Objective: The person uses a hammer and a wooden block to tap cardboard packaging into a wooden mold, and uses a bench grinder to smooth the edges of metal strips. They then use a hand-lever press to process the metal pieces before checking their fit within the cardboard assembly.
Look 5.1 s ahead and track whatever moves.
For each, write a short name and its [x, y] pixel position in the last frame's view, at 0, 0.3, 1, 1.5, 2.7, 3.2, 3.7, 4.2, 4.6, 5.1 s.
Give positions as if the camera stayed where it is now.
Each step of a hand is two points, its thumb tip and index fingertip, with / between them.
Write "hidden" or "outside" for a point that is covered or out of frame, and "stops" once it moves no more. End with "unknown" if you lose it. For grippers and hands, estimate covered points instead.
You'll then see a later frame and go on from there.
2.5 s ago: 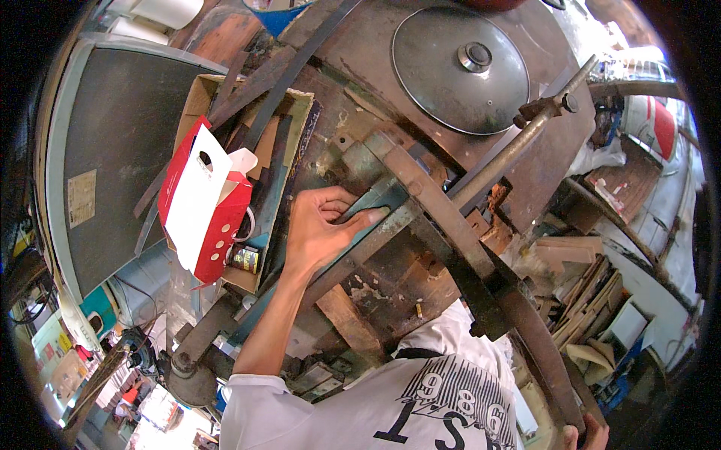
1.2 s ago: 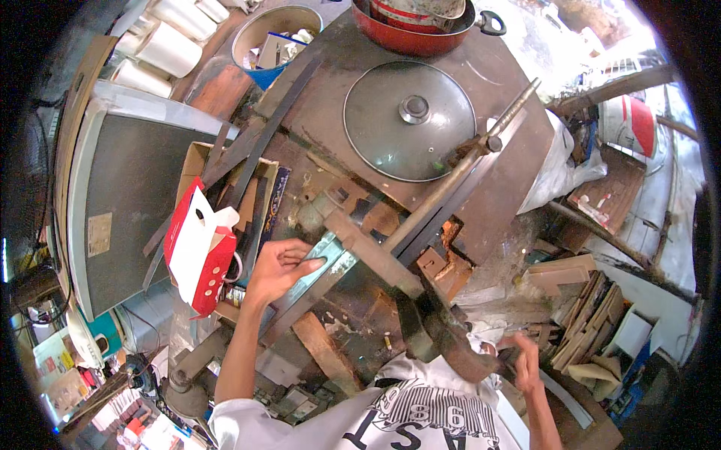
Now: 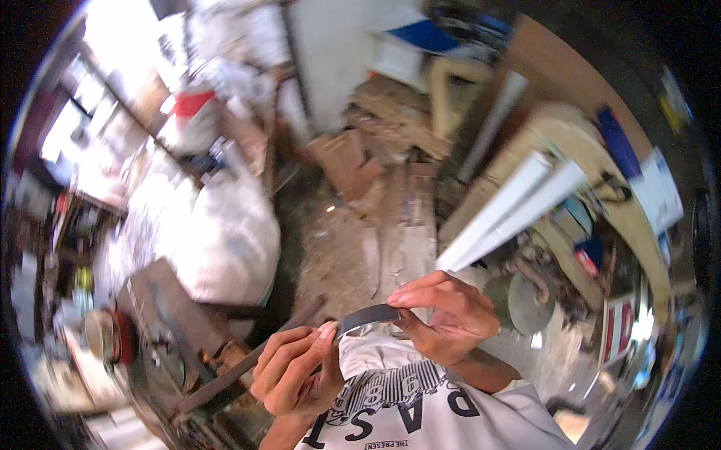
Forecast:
short curved steel strip: [367, 316] [602, 318] outside outside outside stops
left hand: [332, 328]/[330, 332] [588, 320]/[589, 314] outside outside outside stops
right hand: [387, 313]/[406, 302] [608, 330]/[620, 323] outside outside outside outside outside outside outside outside

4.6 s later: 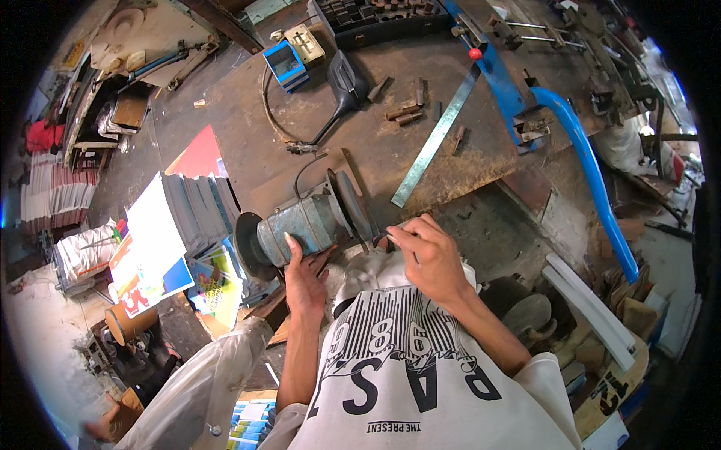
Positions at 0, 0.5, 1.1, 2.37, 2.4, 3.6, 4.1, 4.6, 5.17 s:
short curved steel strip: [382, 235] [373, 235] [469, 300] [597, 137] [595, 131] [481, 34] [482, 32] [561, 33] [561, 214]
blue bender lever: [590, 180] [590, 180] [590, 180] [590, 180] [590, 180] [544, 190] [543, 191] [560, 167] [594, 185]
left hand: [288, 241]/[312, 236] [289, 241]/[317, 235] [453, 303]/[462, 288] [588, 145]/[591, 134] [585, 138]/[587, 128] [463, 32]/[476, 29] [464, 29]/[477, 27] [561, 36]/[561, 43] [482, 240]/[478, 232]
right hand: [404, 242]/[394, 230] [385, 251]/[378, 235] [483, 325]/[536, 288] [611, 133]/[609, 130] [609, 128]/[606, 124] [585, 215]/[591, 233] [579, 221]/[588, 243] [581, 193]/[586, 218] [573, 202]/[563, 200]

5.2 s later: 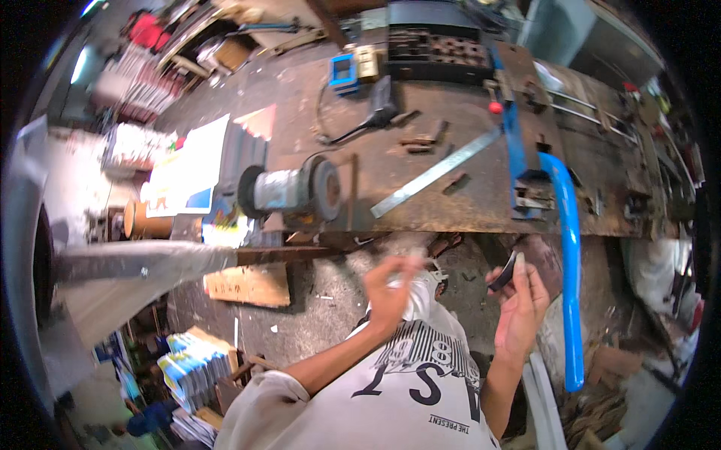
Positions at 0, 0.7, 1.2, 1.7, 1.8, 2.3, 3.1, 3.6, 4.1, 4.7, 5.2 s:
short curved steel strip: [504, 273] [394, 251] [360, 246] [365, 284] [374, 320] [415, 384] [388, 396] [384, 397] [386, 394] [342, 409] [342, 409]
white mallet block with black taped grip: hidden hidden hidden hidden hidden [298, 449] [298, 440] [321, 449] outside outside outside
left hand: [412, 265]/[415, 260] [292, 236]/[310, 226] [273, 205]/[296, 216] [343, 302]/[363, 287] [365, 335]/[383, 333] [396, 424]/[395, 431] [386, 445]/outside [387, 448]/outside [387, 445]/outside [413, 429]/[417, 430] [407, 426]/[408, 422]
right hand: [521, 265]/[512, 261] [374, 255]/[380, 243] [341, 241]/[338, 231] [347, 317]/[377, 312] [364, 366]/[397, 369] [316, 434]/[307, 437] [304, 436]/[288, 442] [318, 435]/[306, 442] [350, 440]/outside [351, 441]/outside [361, 440]/outside

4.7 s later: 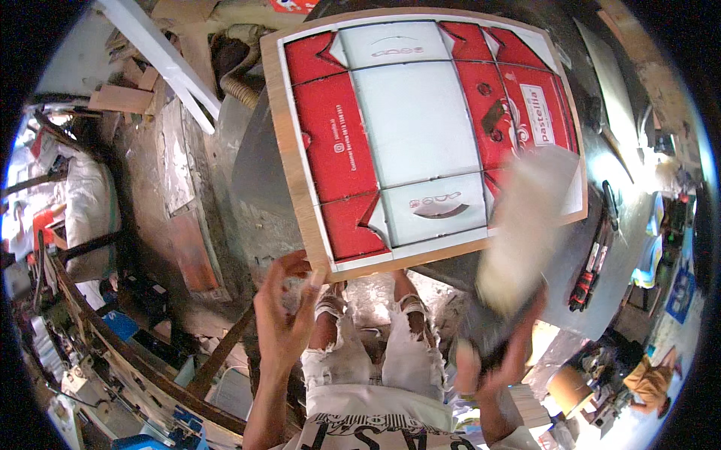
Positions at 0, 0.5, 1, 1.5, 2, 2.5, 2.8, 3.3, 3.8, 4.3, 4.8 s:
wooden die board with red and white packaging print: [434, 126] [447, 127] [442, 130] [438, 153] [450, 149] [445, 147] [444, 146] [441, 147] [431, 144] stops
white mallet block with black taped grip: [513, 264] [530, 329] [434, 242] [587, 294] [649, 346] [662, 345] [608, 256] [633, 281] [606, 230] [595, 241] [595, 241]
left hand: [313, 276]/[306, 260] [331, 274]/[329, 269] [323, 274]/[324, 266] [412, 329]/[405, 317] [469, 325]/[458, 316] [465, 324]/[457, 309] [466, 321]/[454, 308] [464, 326]/[452, 316] [482, 361]/[477, 343] [498, 276]/[488, 217] [499, 212]/[509, 153]
right hand: [460, 331]/[519, 282] [440, 316]/[507, 271] [451, 301]/[474, 251] [591, 319]/[621, 300] [643, 290]/[657, 261] [663, 324]/[669, 267] [674, 320]/[676, 265] [677, 326]/[678, 274] [593, 220]/[606, 220] [531, 260]/[547, 221] [526, 218]/[533, 216]

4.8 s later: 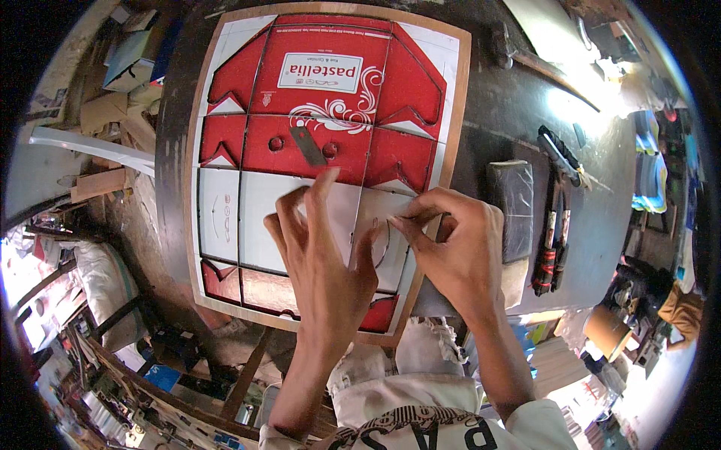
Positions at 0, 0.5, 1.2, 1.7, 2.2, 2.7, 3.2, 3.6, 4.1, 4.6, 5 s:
short steel strip: hidden hidden hidden hidden hidden hidden [102, 402] [77, 387] [42, 345] [98, 406] outside
left hand: [367, 230]/[336, 172] [329, 263]/[269, 172] [321, 351]/[332, 335] [221, 338]/[227, 326] [122, 359]/[126, 358] [123, 406]/[125, 408] [107, 407]/[105, 408] [84, 392]/[81, 393] [49, 348]/[48, 346] [72, 361]/[78, 353] outside
right hand: [408, 223]/[419, 217] [401, 277]/[408, 266] [258, 178]/[251, 175] [155, 274]/[160, 268] [100, 243]/[102, 238] [64, 323]/[64, 321] [80, 380]/[78, 379] [73, 380]/[71, 381] [39, 346]/[35, 342] [60, 397]/[54, 384] outside

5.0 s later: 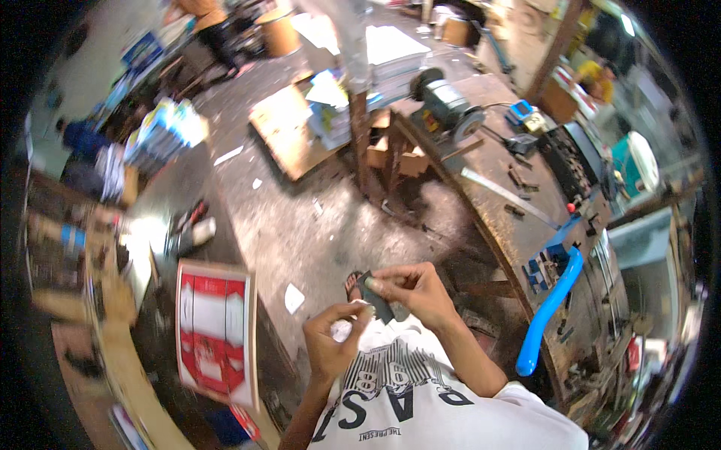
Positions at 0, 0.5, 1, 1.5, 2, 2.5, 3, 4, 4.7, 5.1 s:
short steel strip: [376, 298] [485, 205] [473, 142] [460, 142] [455, 143] [460, 143] [460, 135] hidden [583, 217] [582, 217]
blue bender lever: [550, 309] [550, 309] [550, 309] [550, 309] [550, 309] [550, 309] [550, 309] [548, 290] [521, 295] [519, 298]
left hand: [359, 309]/[359, 303] [412, 132]/[411, 129] [435, 99]/[422, 125] [439, 104]/[424, 132] [437, 106]/[427, 130] [439, 105]/[427, 129] [433, 110]/[426, 131] [588, 204]/[594, 206] [576, 201]/[585, 207] [574, 200]/[584, 207]
right hand: [379, 283]/[376, 280] [489, 203]/[488, 203] [476, 155]/[482, 148] [460, 154]/[466, 147] [453, 156]/[460, 147] [456, 151]/[469, 149] [450, 138]/[462, 133] [565, 305]/[570, 319] [545, 295]/[529, 324] [542, 296]/[525, 321]

